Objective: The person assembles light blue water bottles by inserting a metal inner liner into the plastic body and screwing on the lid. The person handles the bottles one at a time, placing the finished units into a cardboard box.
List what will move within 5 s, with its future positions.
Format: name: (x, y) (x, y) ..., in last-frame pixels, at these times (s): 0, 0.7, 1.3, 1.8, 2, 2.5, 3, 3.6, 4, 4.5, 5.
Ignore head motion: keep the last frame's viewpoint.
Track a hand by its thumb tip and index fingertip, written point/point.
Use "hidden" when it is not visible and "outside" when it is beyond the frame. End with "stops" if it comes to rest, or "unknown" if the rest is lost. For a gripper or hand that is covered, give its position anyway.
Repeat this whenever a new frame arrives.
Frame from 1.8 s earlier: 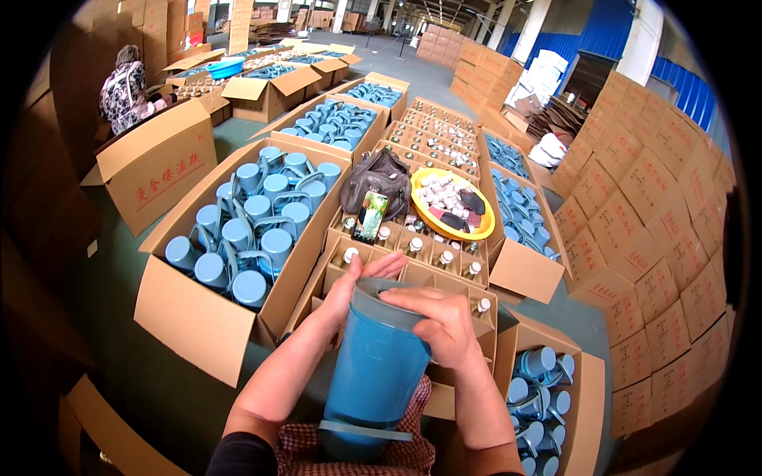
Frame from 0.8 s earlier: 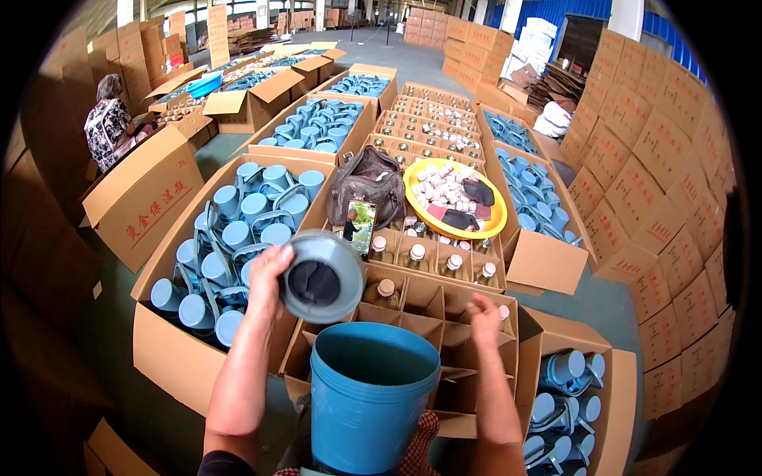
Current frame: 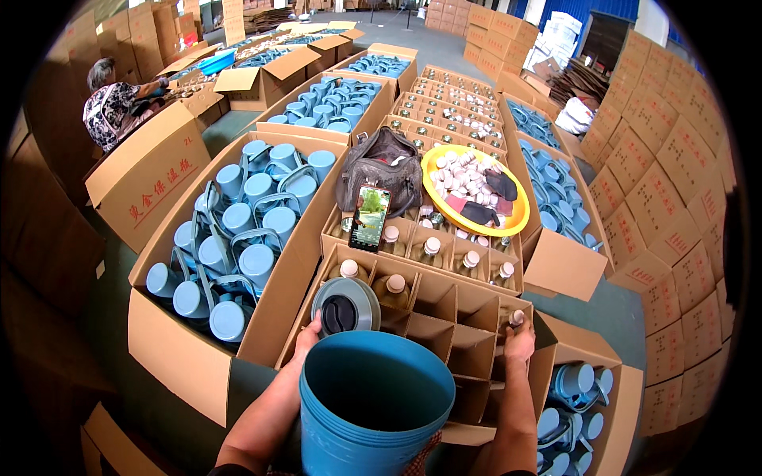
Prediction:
blue plastic thermos body: (374, 411) (374, 411) (374, 411) (374, 411) (374, 411) (387, 414) (373, 437) (363, 474) (355, 452) stops
grey round thermos cap: (345, 309) (346, 310) (351, 241) (234, 315) (219, 346) (298, 260) (397, 393) (379, 412) (362, 389) (367, 380) (373, 369)
shiny silver thermos liner: (512, 322) (515, 322) (469, 279) (434, 320) (372, 413) (363, 412) hidden hidden hidden hidden hidden
left hand: (317, 312)/(341, 315) (340, 328)/(351, 322) (383, 245)/(409, 224) (306, 291)/(324, 300) (273, 341)/(305, 362) (248, 255)/(251, 239) (361, 439)/(381, 391) outside/(370, 439) (369, 440)/(366, 397) (377, 430)/(367, 404) (389, 428)/(386, 393)
right hand: (509, 332)/(524, 317) (513, 325)/(535, 300) (481, 344)/(509, 277) (534, 269)/(520, 159) (472, 401)/(422, 299) (406, 406)/(407, 386) (511, 346)/(452, 363) outside/(428, 409) (417, 397)/(405, 384) (488, 350)/(431, 356) (479, 345)/(434, 352)

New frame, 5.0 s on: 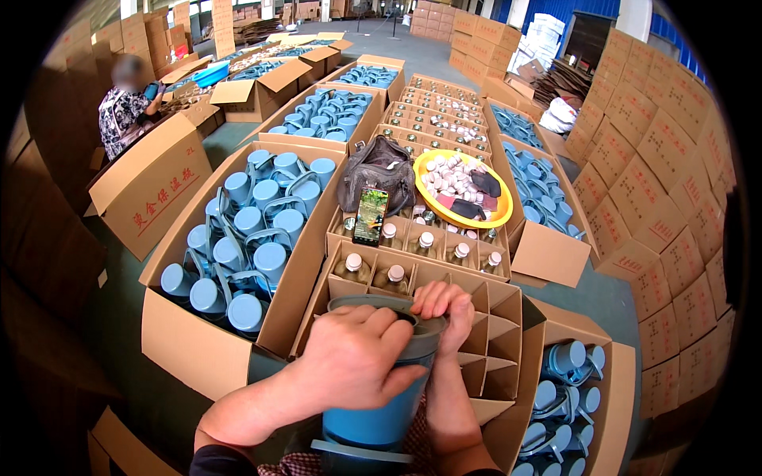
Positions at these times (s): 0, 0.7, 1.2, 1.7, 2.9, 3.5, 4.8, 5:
blue plastic thermos body: (371, 419) (378, 413) (376, 405) (406, 429) (358, 404) (567, 410) (549, 353) (550, 354)
grey round thermos cap: (391, 321) (411, 323) (418, 337) (452, 380) (303, 319) (536, 313) hidden hidden
left hand: (408, 368)/(404, 334) (426, 370)/(423, 346) (403, 366)/(408, 345) (425, 365)/(438, 369) (304, 381)/(327, 383) (370, 383)/(378, 381) (398, 415)/(395, 409) (398, 415)/(395, 409)
right hand: (472, 298)/(436, 310) (481, 300)/(399, 297) (483, 306)/(410, 327) (460, 382)/(451, 359) outside (572, 462)/(571, 459) (551, 375)/(553, 361) (578, 375)/(580, 364)

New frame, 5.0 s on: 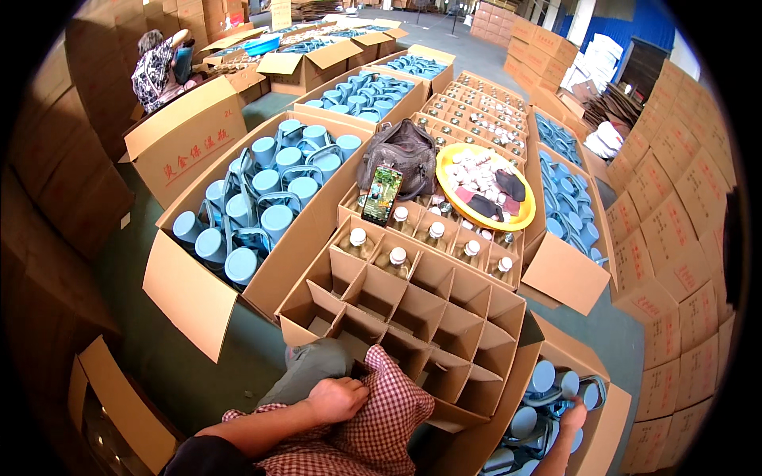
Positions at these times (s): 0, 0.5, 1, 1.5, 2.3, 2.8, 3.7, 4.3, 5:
blue plastic thermos body: (586, 394) (583, 395) (594, 406) (426, 403) (361, 385) (328, 392) (295, 327) stops
grey round thermos cap: hidden hidden hidden (377, 310) (434, 297) (339, 320) (299, 267) (301, 229) (296, 244)
left hand: (363, 400)/(363, 393) (364, 399)/(359, 397) (367, 397)/(360, 395) (352, 342)/(377, 347) (355, 323)/(370, 329) (335, 306)/(349, 317) (277, 270)/(281, 238) (287, 226)/(285, 210) (306, 266)/(316, 260)
right hand: (567, 409)/(572, 399) (559, 415)/(560, 414) (649, 409)/(651, 400) outside (351, 475)/(351, 459) (353, 348)/(356, 325) (383, 256)/(384, 246) (336, 246)/(336, 238) (404, 266)/(411, 240)

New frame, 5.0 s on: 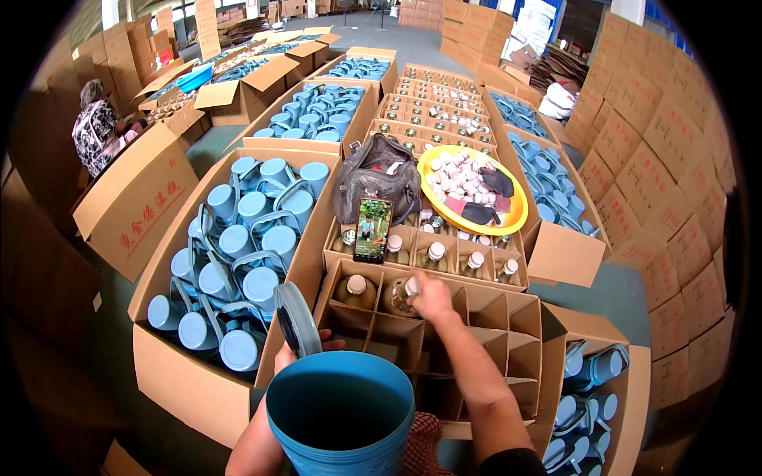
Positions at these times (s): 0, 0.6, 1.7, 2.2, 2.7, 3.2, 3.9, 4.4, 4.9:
blue plastic thermos body: (341, 422) (341, 422) (412, 449) outside outside outside outside (386, 470) (383, 460)
grey round thermos cap: (298, 321) (290, 272) (347, 337) (471, 423) (464, 453) (438, 430) (400, 413) (394, 393) (389, 396)
shiny silver thermos liner: (404, 296) (409, 296) (422, 417) hidden hidden hidden hidden hidden hidden
left hand: (320, 348)/(323, 329) (333, 252)/(361, 224) (304, 361)/(283, 317) (435, 474)/(452, 438) outside outside/(432, 457) (442, 458)/(424, 446) (431, 429)/(419, 404) (404, 454)/(410, 417)
right hand: (412, 299)/(412, 270) (467, 412)/(461, 341) (448, 415)/(434, 397) (556, 364)/(509, 393) (581, 422)/(527, 428) (513, 474)/(479, 418) (499, 416)/(434, 398) (485, 370)/(425, 375) (470, 338)/(434, 365)

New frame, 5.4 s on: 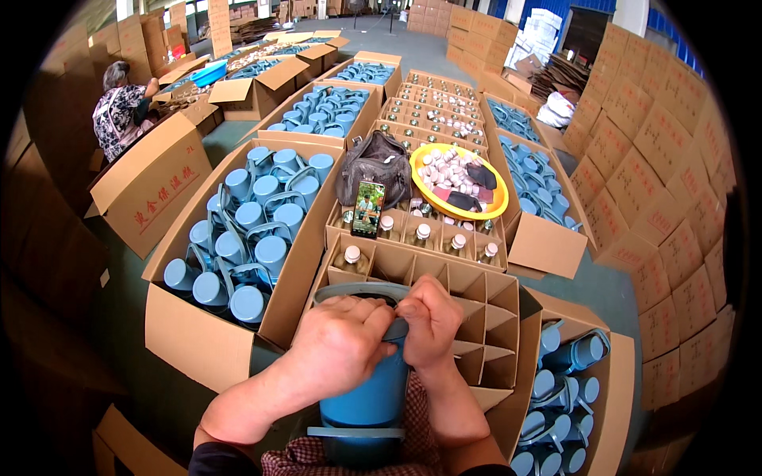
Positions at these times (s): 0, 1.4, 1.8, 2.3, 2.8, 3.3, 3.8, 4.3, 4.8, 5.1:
blue plastic thermos body: (367, 393) (374, 401) (374, 380) (383, 392) (417, 433) (428, 426) (397, 466) (418, 393) (399, 384) (557, 375)
grey round thermos cap: (367, 306) (388, 305) (389, 312) (412, 325) (473, 391) (505, 378) (452, 465) (454, 317) (353, 291) (549, 290)
left hand: (384, 352)/(390, 315) (410, 344)/(403, 322) (360, 331)/(367, 322) (392, 347)/(402, 329) (449, 381)/(468, 388) (422, 366)/(430, 380) (458, 387)/(467, 416) (369, 358)/(382, 377) (338, 364)/(355, 373) (437, 373)/(446, 374)
right hand: (398, 297)/(410, 309) (450, 266)/(424, 280) (485, 303)/(416, 303) (478, 309)/(428, 320) (488, 395)/(472, 377) (502, 388)/(514, 367) outside/(456, 465) (528, 410)/(520, 367) outside/(437, 475) (576, 455)/(567, 457)

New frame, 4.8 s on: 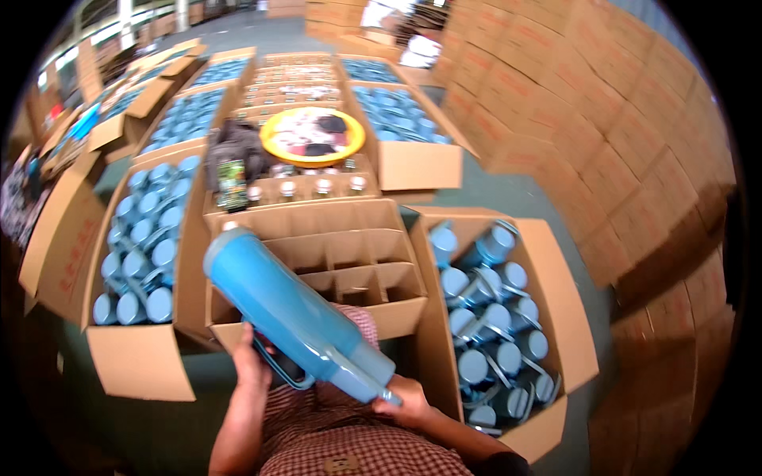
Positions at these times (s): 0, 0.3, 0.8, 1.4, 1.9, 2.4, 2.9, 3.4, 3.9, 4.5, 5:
blue plastic thermos body: (298, 319) (443, 258) (500, 256) (475, 247) (475, 247) (475, 247) (475, 247) hidden hidden hidden hidden
grey round thermos cap: (226, 248) (395, 184) hidden hidden hidden hidden hidden hidden hidden hidden hidden
blue plastic thermos body: (491, 246) (491, 246) (491, 246) (491, 246) (502, 249) (529, 238) (343, 266) (323, 321) (284, 324) (235, 317) (200, 298)
grey round thermos cap: hidden hidden hidden hidden hidden hidden (280, 195) (339, 243) (204, 249) (209, 252) (157, 229)
left hand: (244, 322)/(261, 325) (324, 295)/(336, 295) (368, 332)/(366, 328) (368, 339)/(371, 331) (377, 343)/(380, 333) (380, 340)/(381, 332) (289, 265)/(319, 269) (295, 296)/(310, 299) (250, 310)/(265, 310) (222, 309)/(229, 301) (121, 228)/(131, 223)
right hand: (373, 407)/(380, 398) (512, 331)/(505, 337) (542, 248)/(545, 257) (459, 262)/(462, 253) (504, 253)/(512, 237) (568, 218)/(572, 220) (420, 363)/(429, 346) (343, 234)/(347, 191) (228, 251)/(213, 200) (221, 236)/(210, 236) (226, 237)/(225, 234)

